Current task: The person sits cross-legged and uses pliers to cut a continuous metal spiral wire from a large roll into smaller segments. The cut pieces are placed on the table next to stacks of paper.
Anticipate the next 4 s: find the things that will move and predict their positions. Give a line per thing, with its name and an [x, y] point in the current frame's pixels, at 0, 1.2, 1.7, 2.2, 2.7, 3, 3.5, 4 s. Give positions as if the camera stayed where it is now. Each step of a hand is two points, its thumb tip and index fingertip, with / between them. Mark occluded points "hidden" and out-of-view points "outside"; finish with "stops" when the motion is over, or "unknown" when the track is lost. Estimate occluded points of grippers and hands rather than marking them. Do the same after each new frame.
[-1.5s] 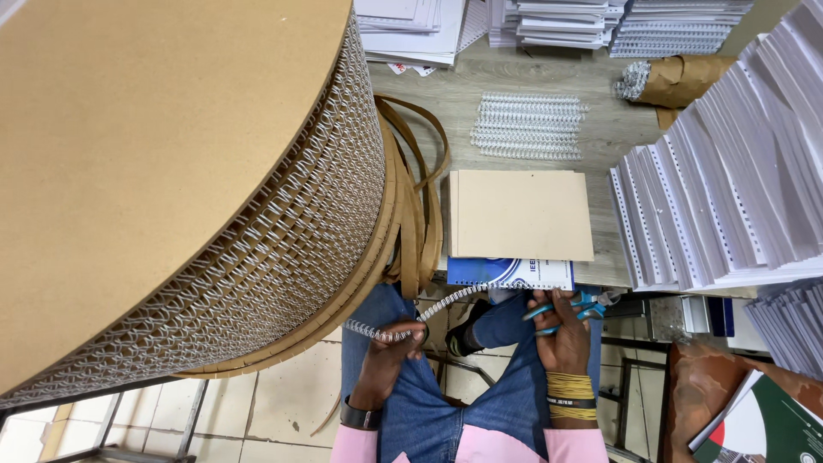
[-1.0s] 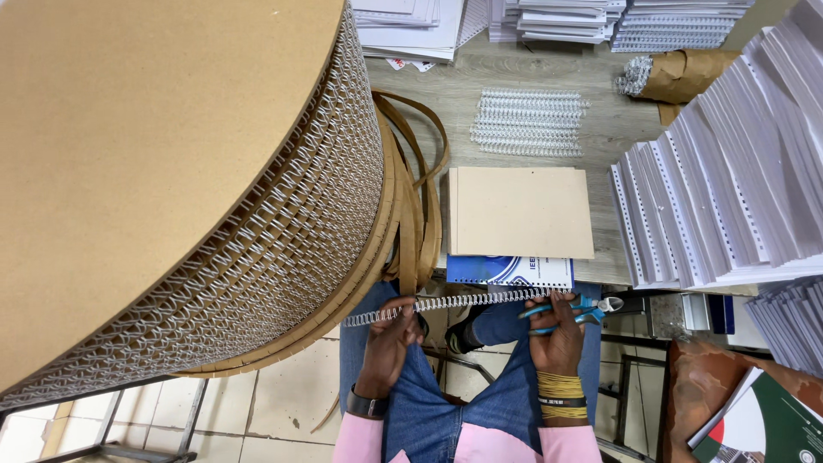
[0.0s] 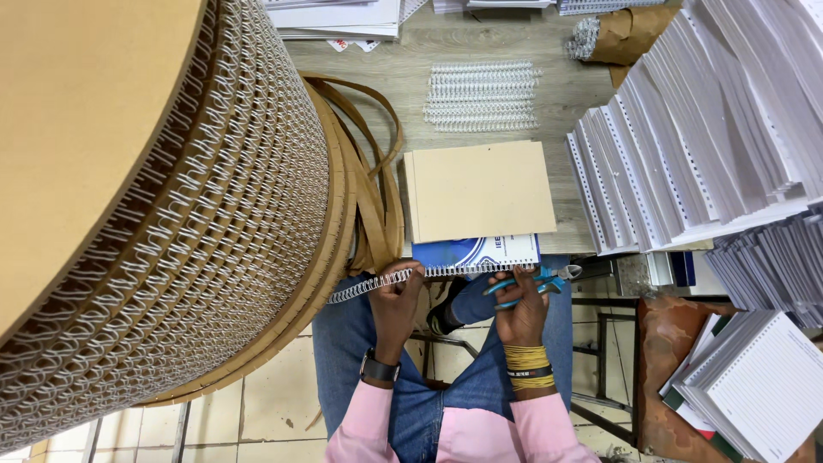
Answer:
blue-handled cutting pliers: [538, 283] [438, 305] [438, 305] [459, 307] [503, 302] [561, 205] [476, 109] [493, 181]
long strand of spiral binding wire: [411, 274] [398, 271] [406, 277] [381, 278] [376, 284] [371, 282] [369, 284] hidden
cut spiral wire segment: hidden hidden [486, 268] [486, 268] [482, 286] [538, 179] [475, 105] [475, 115]
left hand: [419, 277]/[422, 275] [426, 270]/[432, 262] [440, 279]/[428, 263] [436, 277]/[430, 269] [427, 279]/[427, 275] [414, 269]/[425, 275] [398, 276]/[417, 296] [270, 401]/[307, 422]
right hand: [518, 276]/[523, 279] [434, 328]/[439, 318] [424, 317]/[426, 328] [432, 314]/[438, 323] [489, 282]/[480, 293] [521, 201]/[532, 195] [486, 128]/[487, 115] [482, 207]/[510, 187]

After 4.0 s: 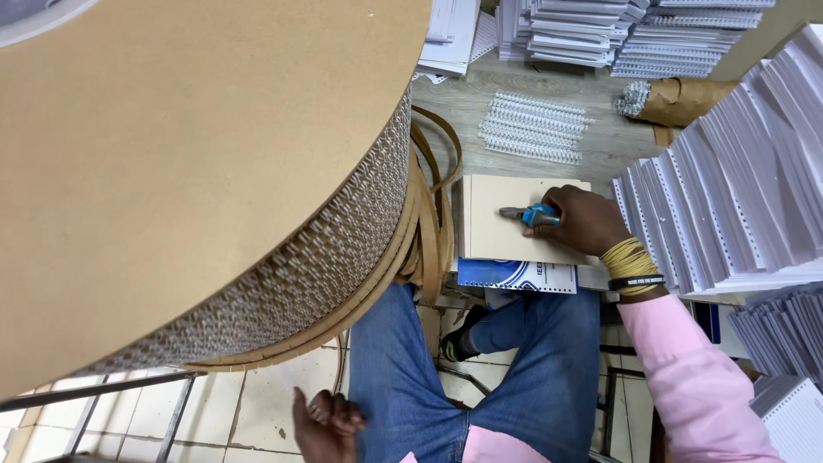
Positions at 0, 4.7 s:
left hand: [297, 397]/[331, 424] [327, 325]/[305, 340]
right hand: [526, 238]/[554, 223] outside

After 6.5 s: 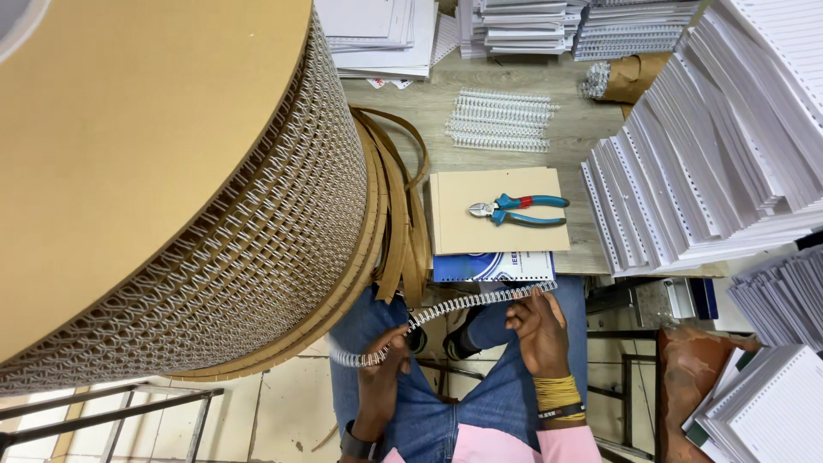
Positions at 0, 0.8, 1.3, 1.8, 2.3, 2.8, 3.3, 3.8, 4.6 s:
blue-handled cutting pliers: [514, 210] [514, 210] [512, 210] [469, 325] [453, 320] [453, 317] [453, 318] [454, 329] [535, 199]
long strand of spiral binding wire: [424, 316] [416, 289] [419, 286] [421, 283] [417, 284] [414, 285] [409, 287] [398, 291] [399, 294]
cut spiral wire segment: hidden hidden hidden hidden hidden hidden [502, 283] [502, 283] [510, 182]
left hand: [399, 345]/[410, 335] [417, 304]/[419, 314] [434, 293]/[441, 284] [438, 284]/[447, 278] [438, 283]/[448, 279] [439, 284]/[449, 280] [440, 286]/[448, 280] [454, 294]/[452, 286] [450, 288]/[448, 283]
right hand: [537, 297]/[534, 305] [529, 295]/[527, 302] [522, 234]/[523, 219] [469, 341]/[464, 336] [455, 341]/[457, 347] [449, 334]/[453, 329] [443, 334]/[448, 333] [437, 339]/[441, 343] [524, 203]/[521, 193]

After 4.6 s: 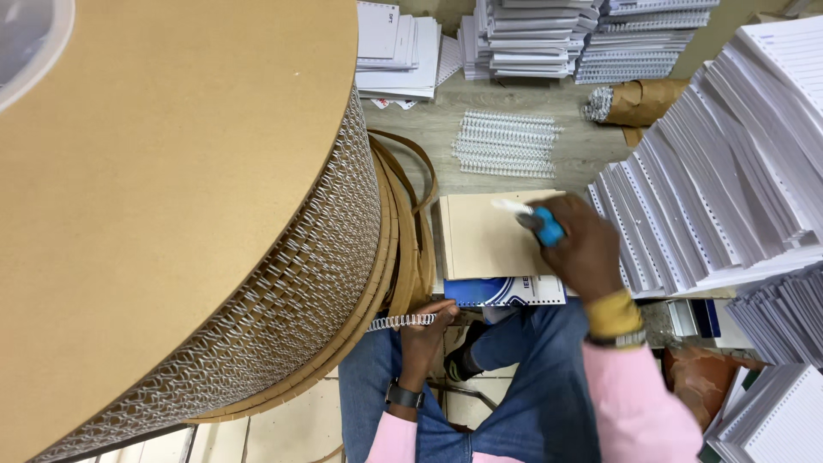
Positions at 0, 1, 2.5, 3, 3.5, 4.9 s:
blue-handled cutting pliers: [545, 226] [535, 339] [568, 324] [519, 349] [462, 351] [516, 174]
long strand of spiral binding wire: [403, 320] [404, 356] [423, 330] [420, 312] [410, 312] [406, 322]
cut spiral wire segment: [517, 207] [503, 169] [503, 169] [503, 169] [503, 169] hidden
cut spiral wire segment: hidden hidden hidden hidden [505, 311] [503, 164]
left hand: [456, 313]/[453, 308] [428, 349]/[459, 324] [420, 348]/[422, 339] [444, 313]/[453, 308] [443, 313]/[456, 308] [460, 316]/[462, 313]
right hand: [531, 228]/[528, 218] [499, 347]/[498, 343] [545, 316]/[553, 320] [504, 357]/[513, 339] [456, 370]/[461, 357] [532, 189]/[532, 193]

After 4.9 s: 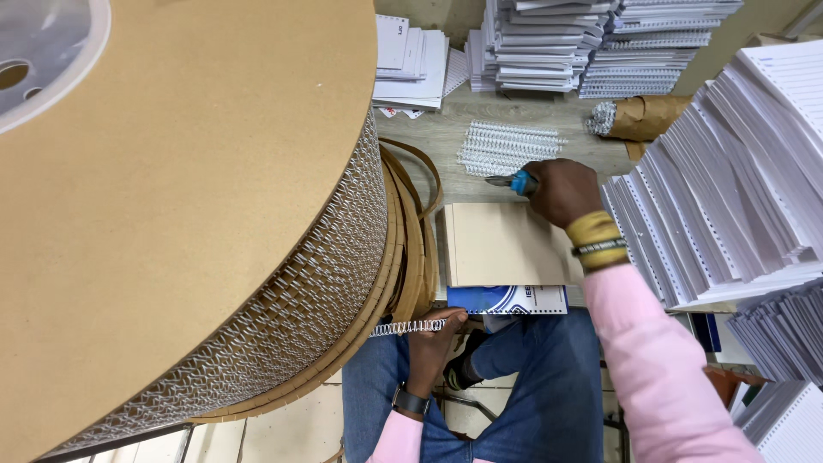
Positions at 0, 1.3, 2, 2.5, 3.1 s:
blue-handled cutting pliers: [521, 183] [585, 336] [576, 338] [456, 356] [458, 352]
long strand of spiral binding wire: [409, 327] [428, 332] [423, 321] [414, 318] [407, 321]
left hand: [463, 322]/[464, 319] [407, 353]/[411, 339] [435, 326]/[438, 326] [442, 317]/[452, 315] [462, 323]/[458, 316]
right hand: [536, 198]/[537, 202] [563, 323]/[572, 330] [555, 325]/[563, 334] [460, 382]/[460, 366] [444, 366]/[454, 381]

